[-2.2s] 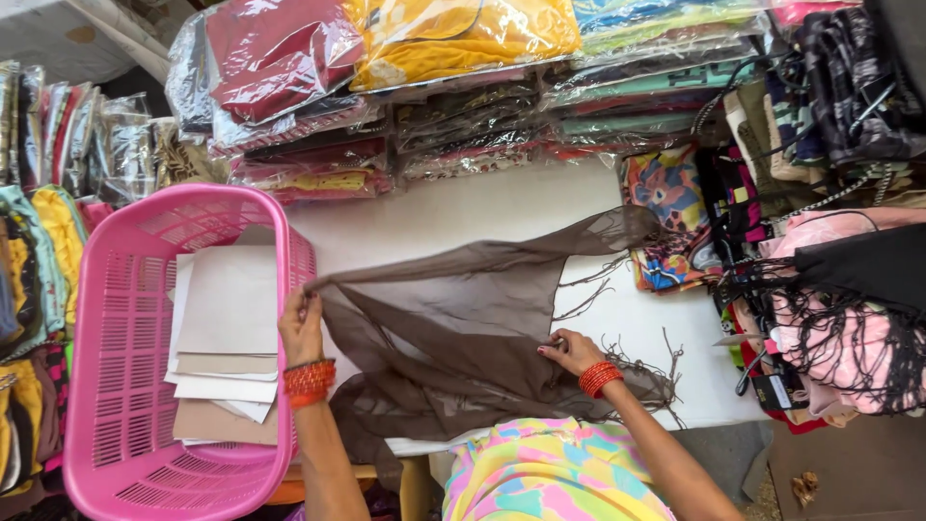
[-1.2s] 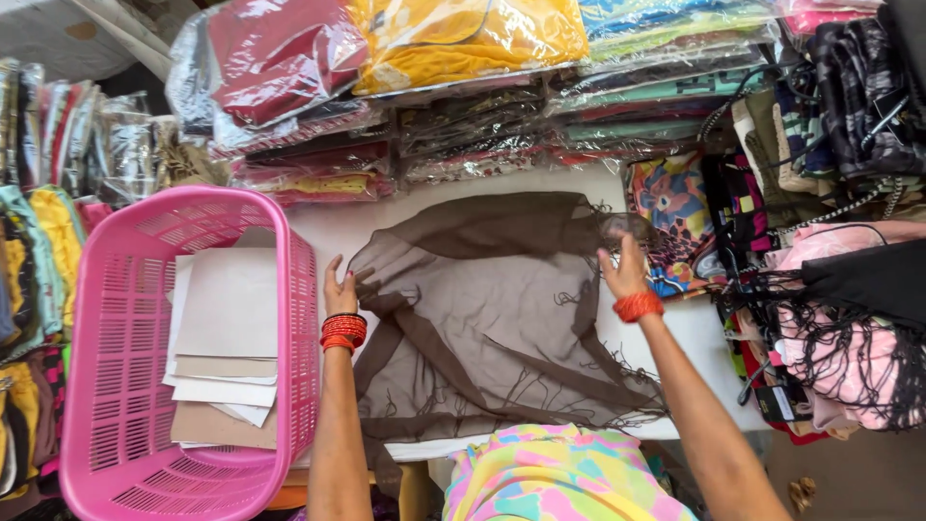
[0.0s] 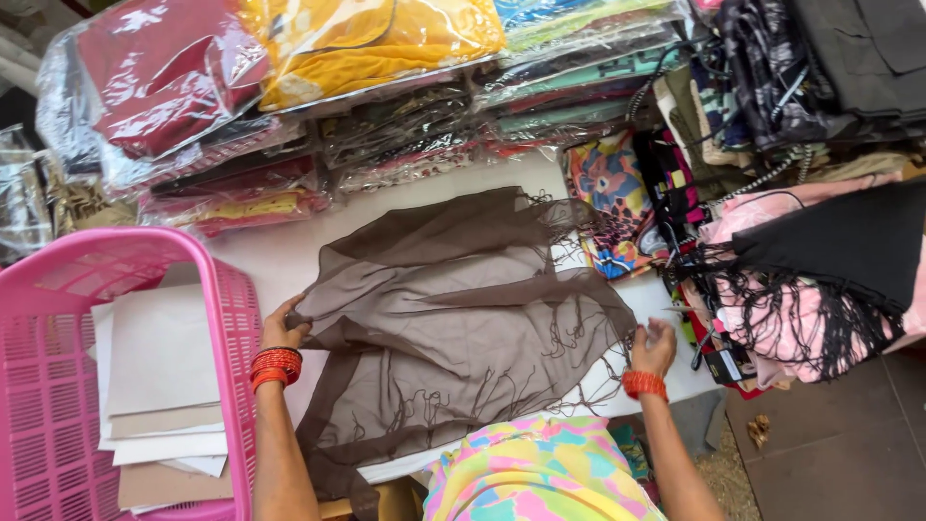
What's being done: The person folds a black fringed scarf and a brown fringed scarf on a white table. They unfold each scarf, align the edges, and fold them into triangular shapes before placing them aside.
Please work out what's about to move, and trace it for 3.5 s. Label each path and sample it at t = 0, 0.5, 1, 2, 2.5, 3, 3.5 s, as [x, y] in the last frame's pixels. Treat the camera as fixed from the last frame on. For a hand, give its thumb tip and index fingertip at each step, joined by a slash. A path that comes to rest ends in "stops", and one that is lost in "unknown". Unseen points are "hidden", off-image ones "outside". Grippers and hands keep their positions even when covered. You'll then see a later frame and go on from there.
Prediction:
left hand: [310, 326]/[301, 290] [298, 313]/[299, 295] [278, 315]/[278, 303] [272, 320]/[273, 308] [273, 321]/[273, 310] stops
right hand: [637, 324]/[649, 318] [616, 315]/[633, 304] [638, 312]/[634, 311] [649, 333]/[645, 326] [643, 333]/[647, 305] [628, 364]/[640, 327] [648, 343]/[662, 321]

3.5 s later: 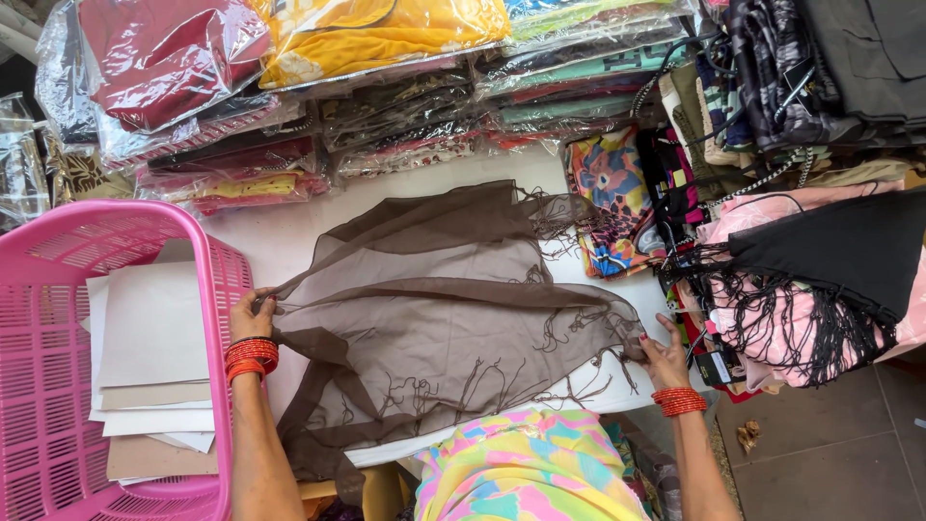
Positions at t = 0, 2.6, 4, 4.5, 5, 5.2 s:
brown fringed scarf: [438, 316] [456, 350] [321, 338] [357, 288] [299, 406] [331, 356]
left hand: [272, 300]/[274, 289] [223, 346]/[214, 321] outside outside [50, 150]/[28, 156] [138, 172]/[116, 173]

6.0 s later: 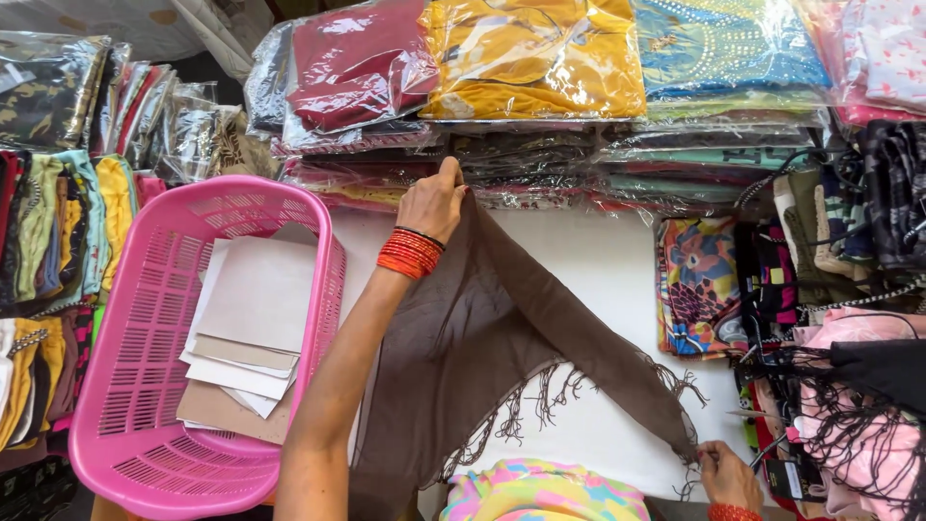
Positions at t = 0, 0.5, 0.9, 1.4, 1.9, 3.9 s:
brown fringed scarf: [485, 326] [487, 316] [484, 322] [475, 322] [532, 373] [290, 400]
left hand: [464, 184]/[451, 178] [452, 174]/[440, 165] [449, 177]/[437, 168] [413, 166]/[401, 160] [382, 196]/[373, 185] outside
right hand: [705, 453]/[704, 447] [575, 390]/[572, 380] [524, 370]/[529, 378] [545, 401]/[550, 409] [690, 427]/[687, 423] [502, 513]/[504, 508]

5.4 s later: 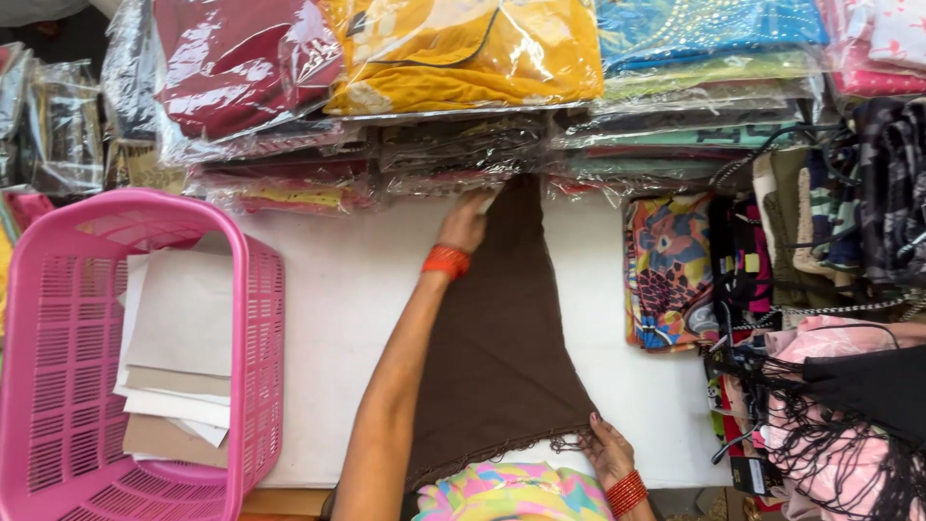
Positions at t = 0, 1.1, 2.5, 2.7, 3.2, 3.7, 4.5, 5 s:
left hand: [476, 221]/[490, 197] [451, 328]/[436, 309] [436, 337]/[423, 310] [433, 335]/[421, 315] [435, 328]/[416, 322] [428, 321]/[425, 318] [444, 335]/[441, 324] [434, 337]/[436, 329]

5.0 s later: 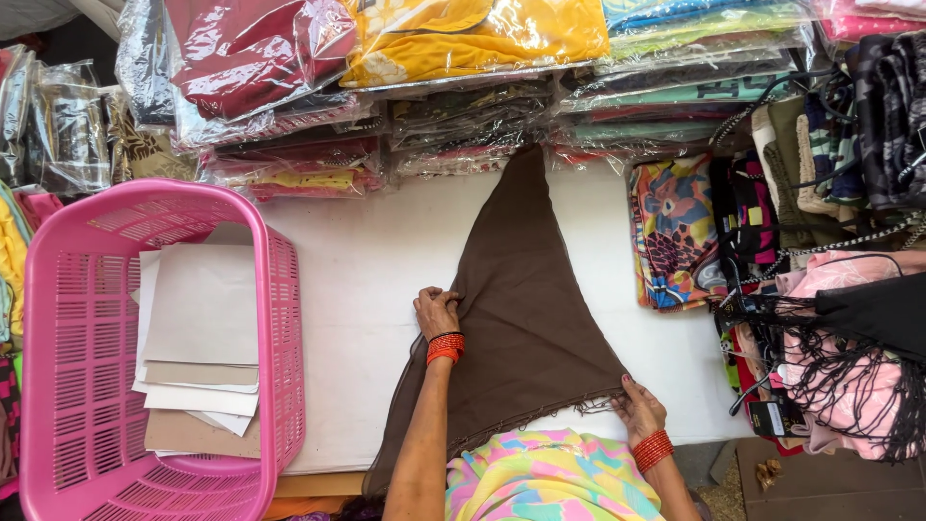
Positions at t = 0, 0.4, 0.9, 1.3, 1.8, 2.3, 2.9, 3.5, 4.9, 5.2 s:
brown fringed scarf: [517, 327] [515, 326] [510, 326] [513, 329] [507, 327] [501, 328] [540, 318] [460, 416] [533, 302] [538, 287]
left hand: [454, 303]/[455, 295] [450, 296]/[441, 280] [439, 293]/[438, 290] [448, 290]/[442, 280] [447, 294]/[446, 286] [437, 283]/[443, 283] [416, 282]/[421, 236] [290, 352]/[274, 334] [565, 252]/[564, 222] [435, 332]/[429, 316]
right hand: [623, 377]/[627, 383] [621, 378]/[627, 383] [630, 379]/[635, 385] [621, 377]/[637, 378] [619, 372]/[635, 364] [645, 374]/[658, 354] [781, 364]/[804, 318] [717, 430]/[728, 421] [660, 358]/[673, 350] [594, 343]/[592, 329]

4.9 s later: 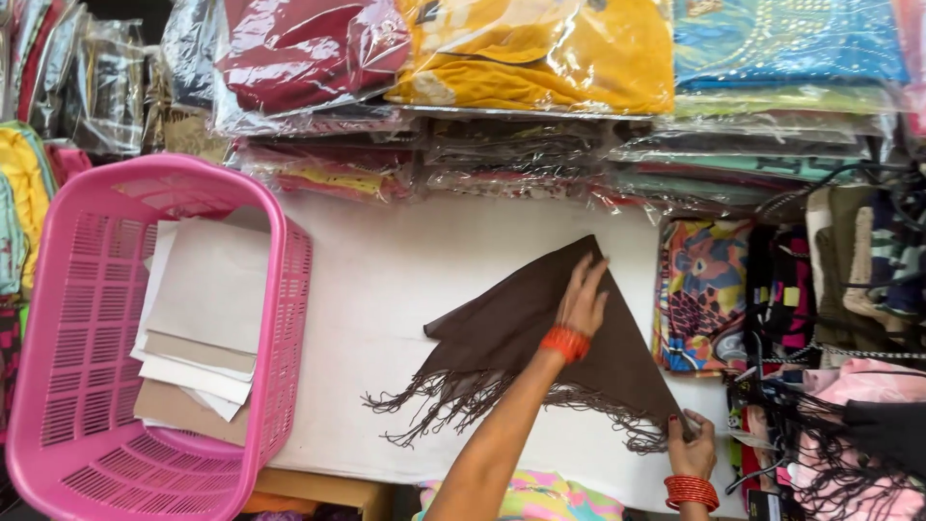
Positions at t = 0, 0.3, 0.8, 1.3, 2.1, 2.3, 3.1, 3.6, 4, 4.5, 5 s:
left hand: [594, 294]/[598, 263] [446, 350]/[443, 333] [442, 357]/[432, 349] [468, 358]/[466, 348] [470, 376]/[456, 362] [470, 370]/[460, 363] [449, 338]/[446, 337] [443, 331]/[451, 330] [454, 334]/[459, 334] [445, 340]/[452, 338] [450, 343]/[454, 340]
right hand: [671, 416]/[686, 410] [607, 391]/[607, 377] [481, 376]/[472, 367] [482, 360]/[461, 339] [572, 395]/[562, 402] [575, 394]/[568, 401] [545, 391]/[531, 397] [451, 340]/[434, 334] [462, 375]/[450, 359] [449, 353]/[445, 340] [454, 343]/[455, 335]

